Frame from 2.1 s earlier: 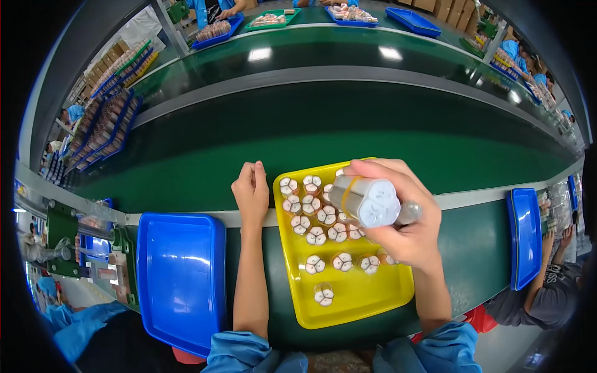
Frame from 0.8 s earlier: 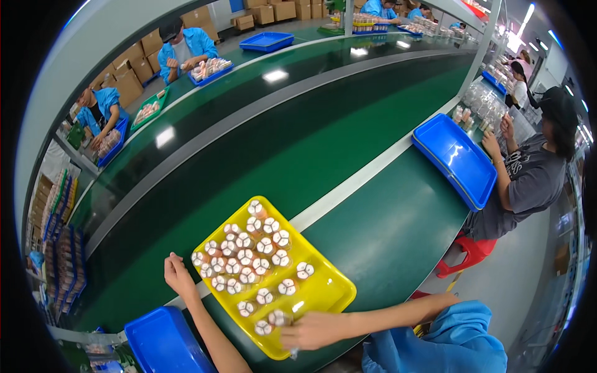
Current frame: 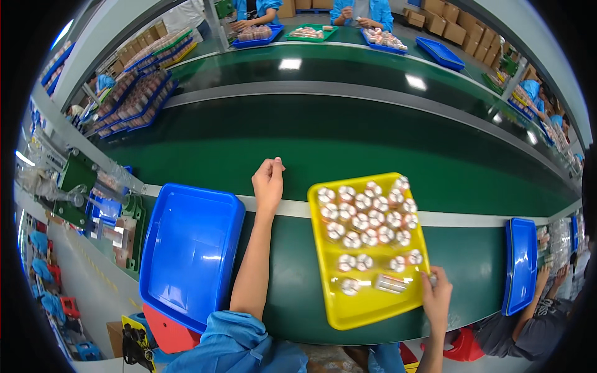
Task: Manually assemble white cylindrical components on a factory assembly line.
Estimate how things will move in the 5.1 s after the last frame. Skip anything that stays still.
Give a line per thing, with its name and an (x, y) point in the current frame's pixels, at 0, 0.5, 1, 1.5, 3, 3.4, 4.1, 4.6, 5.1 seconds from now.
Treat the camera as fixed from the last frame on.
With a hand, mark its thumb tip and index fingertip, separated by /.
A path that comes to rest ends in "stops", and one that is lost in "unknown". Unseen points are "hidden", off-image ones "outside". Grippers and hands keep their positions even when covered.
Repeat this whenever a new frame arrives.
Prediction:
banded bundle of white-capped tubes: (392, 283) (476, 297) (481, 297) stops
yellow tray of tube bundles: (370, 250) (472, 262) (480, 263) (481, 256) stops
empty blue plastic tray: (190, 254) (190, 254) (190, 254) (195, 255) (346, 251) (350, 247) (356, 270) (354, 260) (354, 260)
small grey pointed tool: (432, 279) (445, 280) (468, 281) (509, 280) (486, 235) (484, 227) (485, 237) (482, 234) (435, 185)
left hand: (279, 158)/(282, 170) (296, 165)/(295, 175) (304, 194)/(299, 193) (157, 252)/(136, 245) (291, 256)/(283, 250) (289, 262)/(280, 244) (303, 285)/(287, 287) (321, 191)/(321, 195) (327, 170)/(329, 187)
right hand: (427, 274)/(430, 272) (495, 292)/(494, 303) (513, 273)/(515, 273) (511, 258)/(489, 246) (526, 261)/(520, 231) (517, 254)/(511, 228) (526, 259)/(517, 234) (530, 252)/(518, 227) (413, 174)/(411, 171)

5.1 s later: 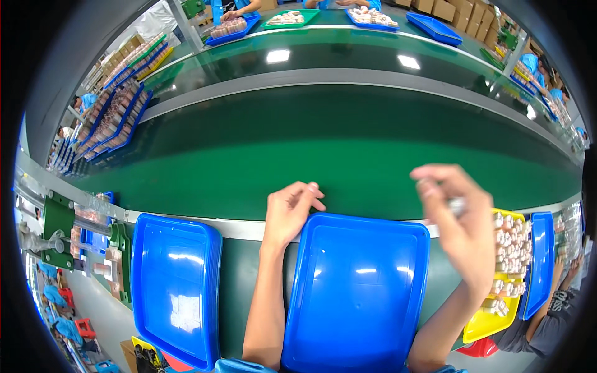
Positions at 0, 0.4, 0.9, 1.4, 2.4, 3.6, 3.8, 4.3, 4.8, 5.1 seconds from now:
small grey pointed tool: (455, 205) (374, 222) (366, 211) (421, 182) (431, 179) (457, 172) (456, 182) (461, 179) (419, 174) (416, 177)
left hand: (311, 182)/(317, 201) (308, 181)/(314, 206) (312, 185)/(317, 187) (325, 188)/(327, 191) (303, 178)/(309, 181) (302, 178)/(310, 191) (302, 177)/(311, 190) (302, 176)/(314, 190) (269, 172)/(309, 189) (283, 172)/(310, 188)
right hand: (425, 191)/(421, 186) (360, 218)/(366, 218) (354, 216)/(367, 223) (416, 170)/(426, 186) (428, 172)/(433, 185) (449, 159)/(442, 185) (450, 162)/(439, 186) (454, 160)/(439, 177) (418, 167)/(420, 183) (415, 168)/(418, 183)

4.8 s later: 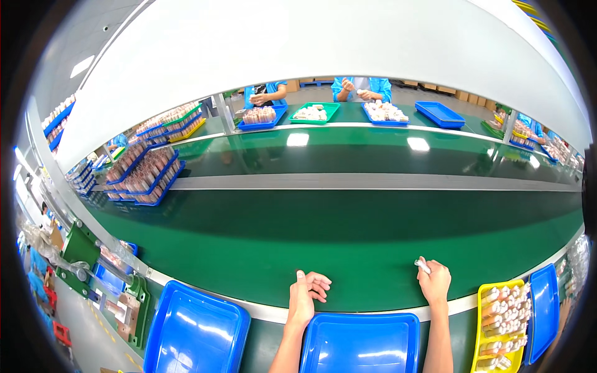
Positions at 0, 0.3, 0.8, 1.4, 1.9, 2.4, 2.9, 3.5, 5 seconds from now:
small grey pointed tool: (423, 267) (420, 270) (426, 273) (430, 272) (432, 270) (432, 271) (444, 266) (451, 259) (443, 262)
left hand: (297, 269)/(328, 284) (308, 270)/(329, 283) (327, 280)/(325, 275) (310, 287)/(316, 296) (309, 288)/(319, 282) (314, 283)/(321, 278) outside/(247, 302) outside/(303, 358) (310, 272)/(309, 277)
right hand: (422, 261)/(424, 274) (419, 262)/(422, 274) (427, 260)/(428, 274) (428, 260)/(427, 274) (429, 259)/(426, 274) (429, 259)/(428, 273) (437, 253)/(432, 275) (441, 249)/(436, 273) (437, 253)/(431, 274)

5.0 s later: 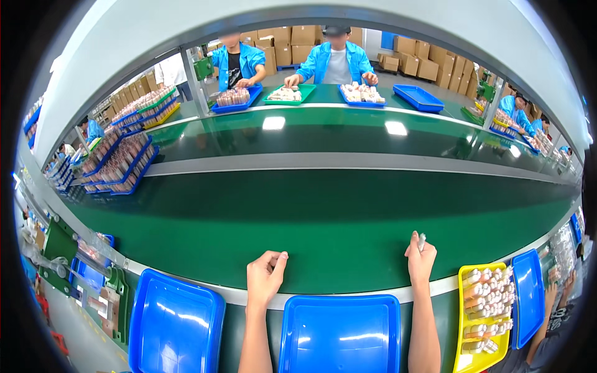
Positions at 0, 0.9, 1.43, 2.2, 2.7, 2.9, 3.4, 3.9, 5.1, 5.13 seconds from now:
small grey pointed tool: (422, 242) (425, 241) (419, 249) (409, 252) (415, 251) stops
left hand: (284, 254)/(283, 259) (285, 257)/(288, 259) (273, 249)/(278, 258) (265, 263)/(273, 251) (268, 264)/(276, 255) (268, 265)/(276, 255) (269, 264)/(277, 256) (270, 265)/(279, 257) (267, 258)/(270, 254) (269, 257)/(270, 252)
right hand: (415, 233)/(409, 255) (421, 230)/(413, 252) (407, 235)/(405, 263) (402, 237)/(398, 260) stops

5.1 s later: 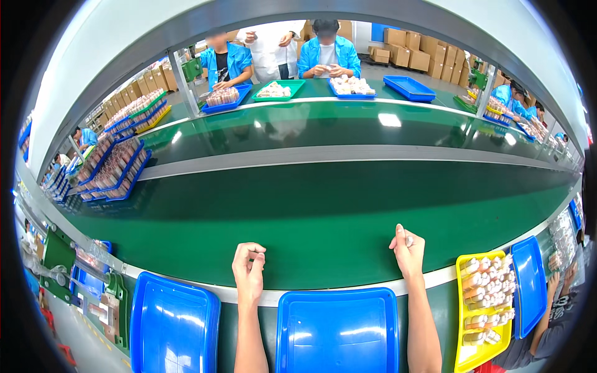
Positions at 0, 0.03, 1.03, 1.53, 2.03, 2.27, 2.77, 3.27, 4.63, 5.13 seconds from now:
left hand: (260, 255)/(263, 251) (261, 254)/(263, 249) (264, 251)/(260, 241) (266, 252)/(264, 245) (262, 259)/(264, 258) (258, 262)/(259, 261) (258, 262)/(257, 262) (262, 257)/(268, 256) stops

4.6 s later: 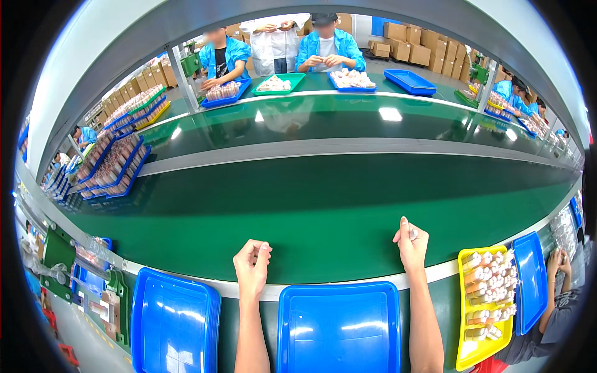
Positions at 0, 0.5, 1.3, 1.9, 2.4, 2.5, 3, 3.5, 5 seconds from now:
left hand: (265, 244)/(270, 250) (265, 243)/(269, 250) (266, 245)/(270, 249) (264, 259)/(273, 262) (262, 259)/(270, 249) (262, 259)/(270, 249) (264, 258)/(272, 252) (264, 257)/(270, 250) (259, 257)/(268, 256)

